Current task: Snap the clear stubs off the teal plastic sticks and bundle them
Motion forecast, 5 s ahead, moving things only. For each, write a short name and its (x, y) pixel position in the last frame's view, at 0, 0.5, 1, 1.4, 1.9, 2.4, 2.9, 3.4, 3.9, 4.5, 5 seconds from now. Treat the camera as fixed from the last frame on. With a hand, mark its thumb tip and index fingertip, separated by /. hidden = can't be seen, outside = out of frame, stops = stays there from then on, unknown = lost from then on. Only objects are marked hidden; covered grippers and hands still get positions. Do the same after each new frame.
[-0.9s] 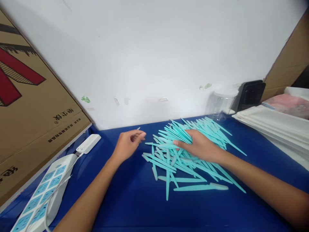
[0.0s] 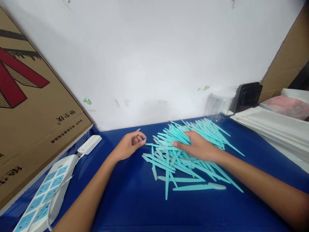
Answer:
bundle of teal plastic sticks: (181, 135) (181, 137) (185, 127) (185, 127) (183, 129) (180, 134) stops
left hand: (146, 142)/(146, 140) (153, 142)/(152, 141) (182, 176)/(180, 171) (183, 178)/(180, 174) (165, 144)/(168, 139) (153, 136)/(154, 133) (151, 134)/(153, 136) (157, 139)/(155, 142) (149, 135)/(149, 138) (140, 146)/(136, 147) (150, 138)/(152, 137)
right hand: (173, 144)/(188, 144) (174, 144)/(184, 147) (181, 131)/(187, 135) (180, 131)/(187, 136) (179, 133)/(182, 137) (173, 142)/(180, 145) (174, 144)/(183, 147) (172, 147)/(183, 150) (173, 142)/(185, 145) (174, 139)/(188, 144) (173, 142)/(179, 144)

